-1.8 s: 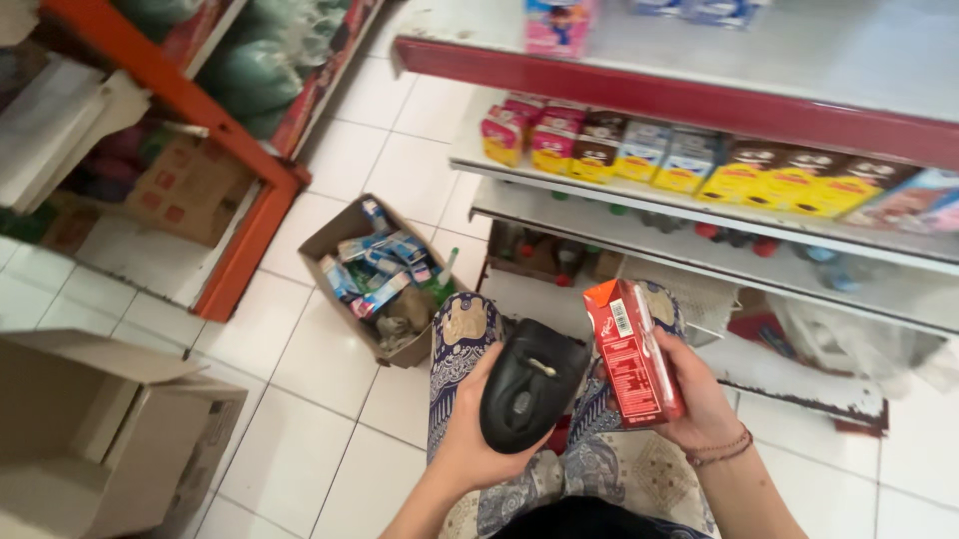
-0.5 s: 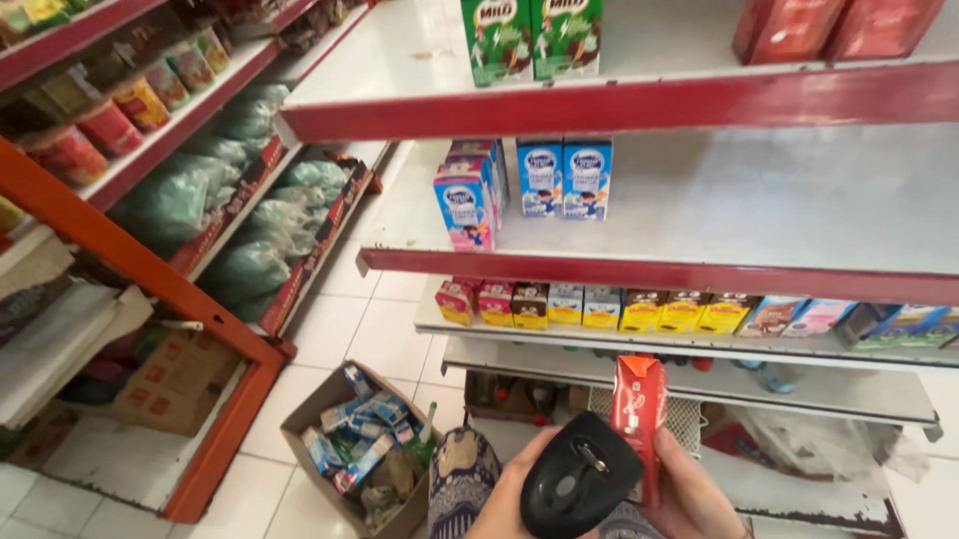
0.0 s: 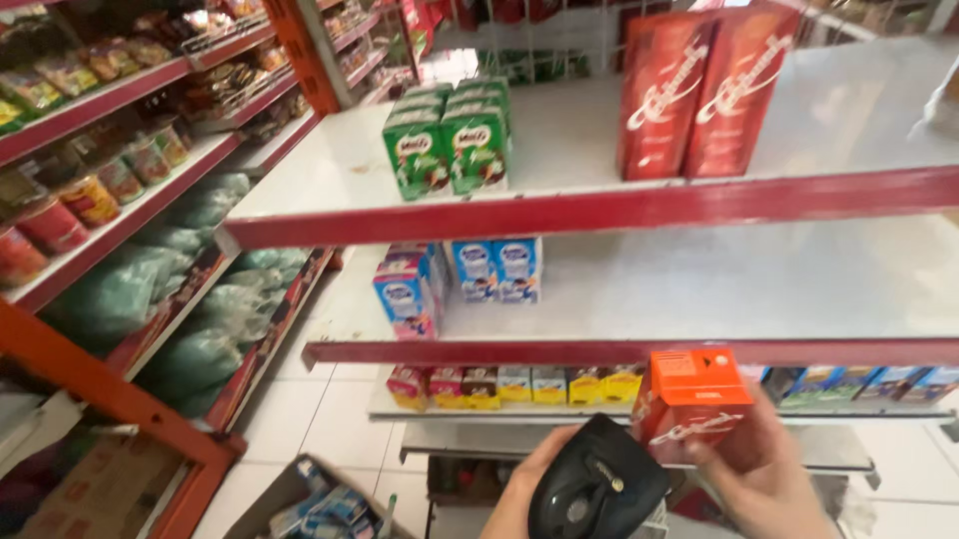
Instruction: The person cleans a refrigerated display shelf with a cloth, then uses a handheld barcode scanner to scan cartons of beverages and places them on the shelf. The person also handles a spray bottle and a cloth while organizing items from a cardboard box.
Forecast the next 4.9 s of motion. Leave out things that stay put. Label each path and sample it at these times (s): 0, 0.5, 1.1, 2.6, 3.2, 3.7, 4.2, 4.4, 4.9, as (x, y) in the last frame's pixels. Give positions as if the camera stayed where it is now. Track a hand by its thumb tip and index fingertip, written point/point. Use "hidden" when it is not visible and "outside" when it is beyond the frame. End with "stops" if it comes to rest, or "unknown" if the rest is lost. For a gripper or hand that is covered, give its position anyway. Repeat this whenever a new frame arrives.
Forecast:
black barcode scanner: (595, 484) (593, 254) (584, 233) (530, 310) outside outside (339, 509) stops
red Tehbotol carton: (692, 401) (903, 138) (801, 83) (810, 89) hidden hidden hidden hidden hidden
left hand: (571, 463)/(592, 435) (631, 289)/(591, 200) (615, 260)/(598, 210) (567, 342)/(542, 298) outside outside (360, 509)/(326, 522) (366, 505)/(329, 508) (362, 518)/(332, 509)
right hand: (689, 441)/(714, 365) (849, 191)/(899, 154) (796, 162)/(835, 106) (680, 235)/(713, 210) (347, 454)/(336, 436) (333, 527)/(320, 513) (360, 500)/(349, 490) stops

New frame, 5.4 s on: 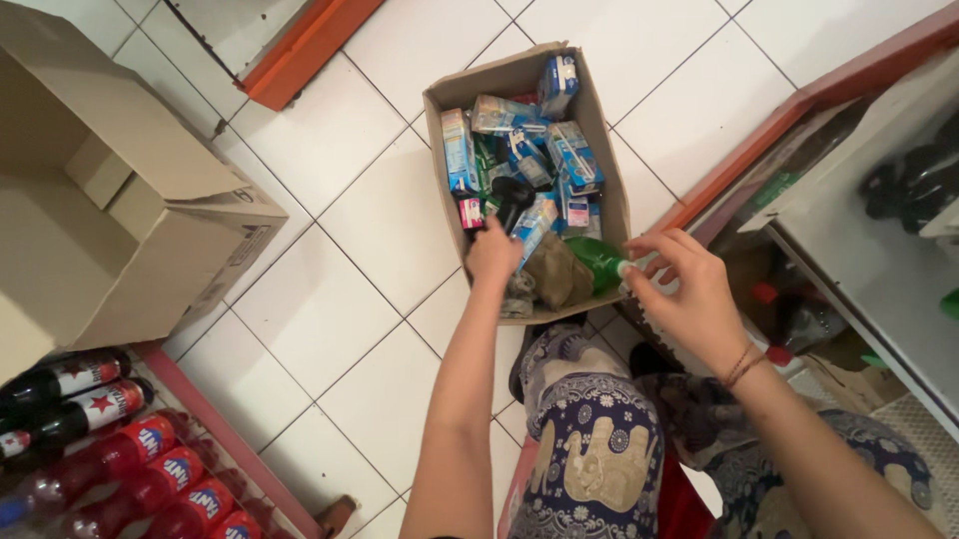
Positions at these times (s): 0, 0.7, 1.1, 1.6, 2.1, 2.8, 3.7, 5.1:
black barcode scanner: (509, 202) (467, 272) stops
small cardboard box of drink cartons: (527, 183) (525, 183) (513, 194) (516, 188) (439, 240) (439, 246) (476, 253) (476, 253)
light blue milk carton with straw: (505, 115) (505, 115) (505, 115) (505, 115) (505, 115) (505, 115) (384, 258) (471, 254)
left hand: (516, 239)/(488, 213) (480, 285)/(482, 301) (468, 256)/(462, 277) (435, 238)/(435, 254) (422, 322)/(430, 341) (355, 325)/(356, 334) (411, 277)/(389, 256) (415, 257)/(392, 245)
right hand: (628, 271)/(629, 247) (636, 280)/(637, 255) (618, 307)/(630, 318) (610, 275)/(621, 277) (553, 215)/(562, 211) (549, 191)/(563, 199) (504, 214)/(531, 214) (509, 259)/(509, 252)

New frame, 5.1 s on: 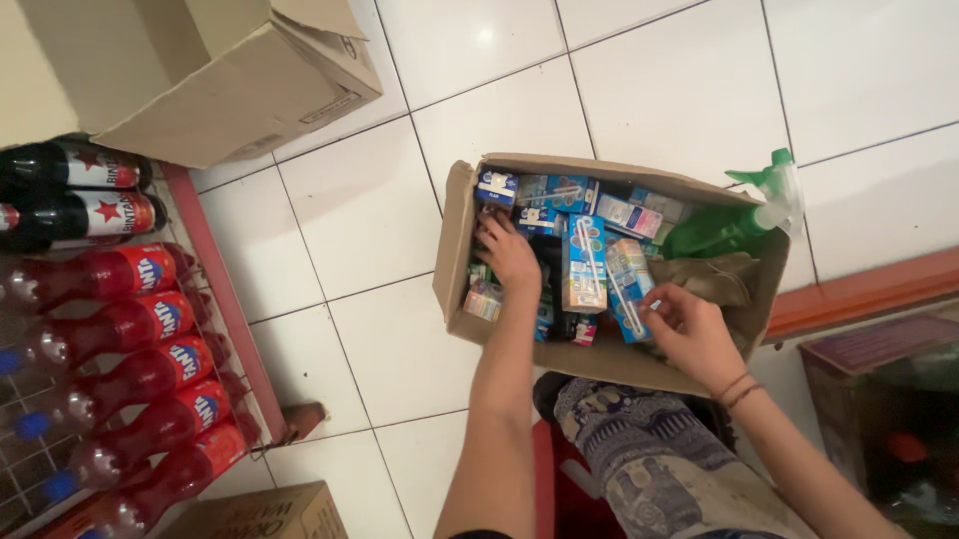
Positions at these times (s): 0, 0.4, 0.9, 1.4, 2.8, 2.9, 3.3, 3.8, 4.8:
red Tehbotol carton: hidden (501, 223) (501, 220) (643, 343) hidden hidden hidden hidden hidden
olive-brown cloth: (707, 280) (707, 280) (707, 280) (707, 280) outside hidden hidden hidden outside
left hand: (510, 236)/(494, 211) (506, 236)/(501, 224) (517, 248)/(491, 210) (555, 329)/(558, 301) outside outside outside outside outside
right hand: (645, 315)/(646, 306) (639, 316)/(640, 309) (657, 312)/(656, 306) (661, 378)/(660, 355) outside outside outside outside outside

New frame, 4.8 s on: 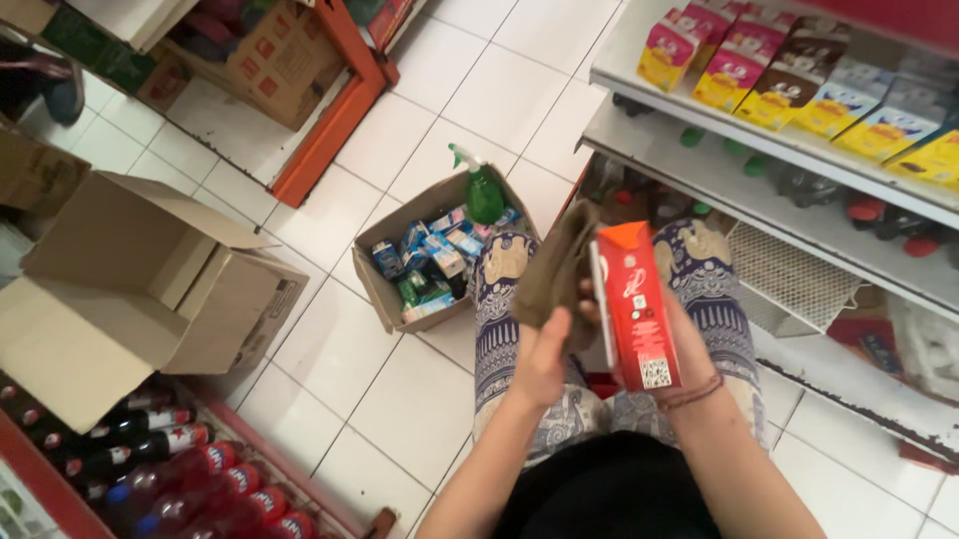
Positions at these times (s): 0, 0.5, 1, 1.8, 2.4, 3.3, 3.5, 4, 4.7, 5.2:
red Tehbotol carton: (635, 305) (612, 305) (654, 197) (571, 183) (558, 186) (583, 241) (594, 294) (665, 309) (685, 309) (729, 287)
olive-brown cloth: (557, 274) (555, 276) (553, 305) (477, 239) (476, 252) stops
crumpled grey-green rag: (518, 223) (518, 223) (518, 223) (518, 223) (529, 226) (533, 230) (529, 230) (654, 259) (666, 253) (638, 307)
left hand: (565, 317)/(560, 262) (569, 288)/(567, 241) (536, 322)/(546, 293) (496, 224)/(494, 197) (529, 236)/(521, 233) (579, 250)/(549, 203) (562, 245)/(513, 200) (642, 296)/(641, 242) (647, 294)/(643, 233) (614, 285)/(606, 244)
right hand: (652, 258)/(611, 249) (603, 305)/(601, 267) (669, 177)/(628, 160) (582, 163)/(558, 172) (573, 161)/(552, 168) (603, 207)/(580, 181) (608, 249)/(583, 218) (693, 261)/(661, 224) (712, 288)/(687, 264) (749, 268)/(711, 247)

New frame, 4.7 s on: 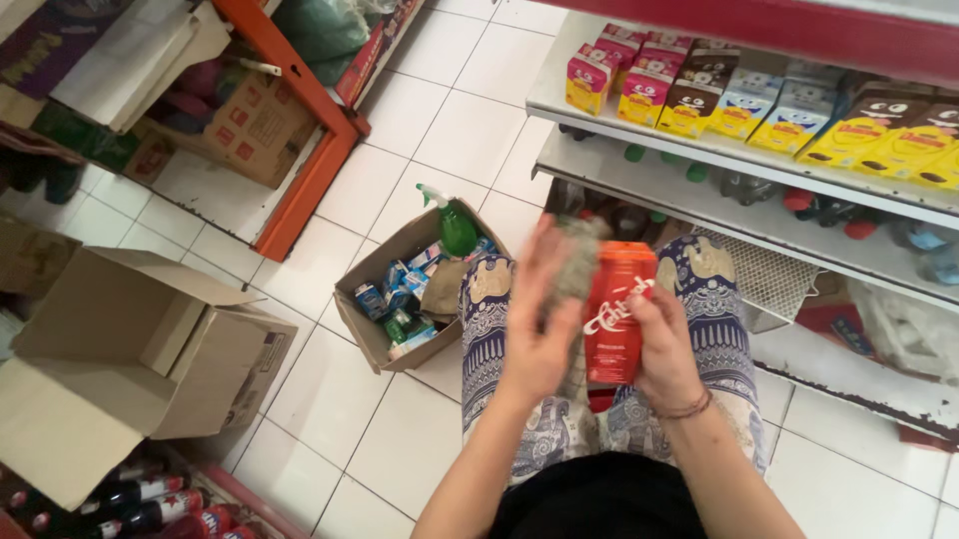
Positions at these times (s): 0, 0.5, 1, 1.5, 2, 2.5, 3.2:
red Tehbotol carton: (619, 314) (656, 290) (616, 298) (548, 205) (515, 233) (527, 235) (512, 244)
crumpled grey-green rag: (574, 266) (572, 317) (562, 261) (489, 280) (438, 194) stops
left hand: (570, 305)/(557, 251) (550, 299)/(542, 263) (583, 282)/(565, 233) (509, 299)/(500, 273) (453, 274)/(436, 272) (467, 303)/(461, 310) (444, 316)/(452, 320)
right hand: (638, 292)/(617, 273) (668, 271)/(637, 255) (608, 308)/(606, 273) (554, 194)/(533, 190) (519, 222)/(510, 220) (524, 228)/(524, 220) (508, 238)/(504, 231)

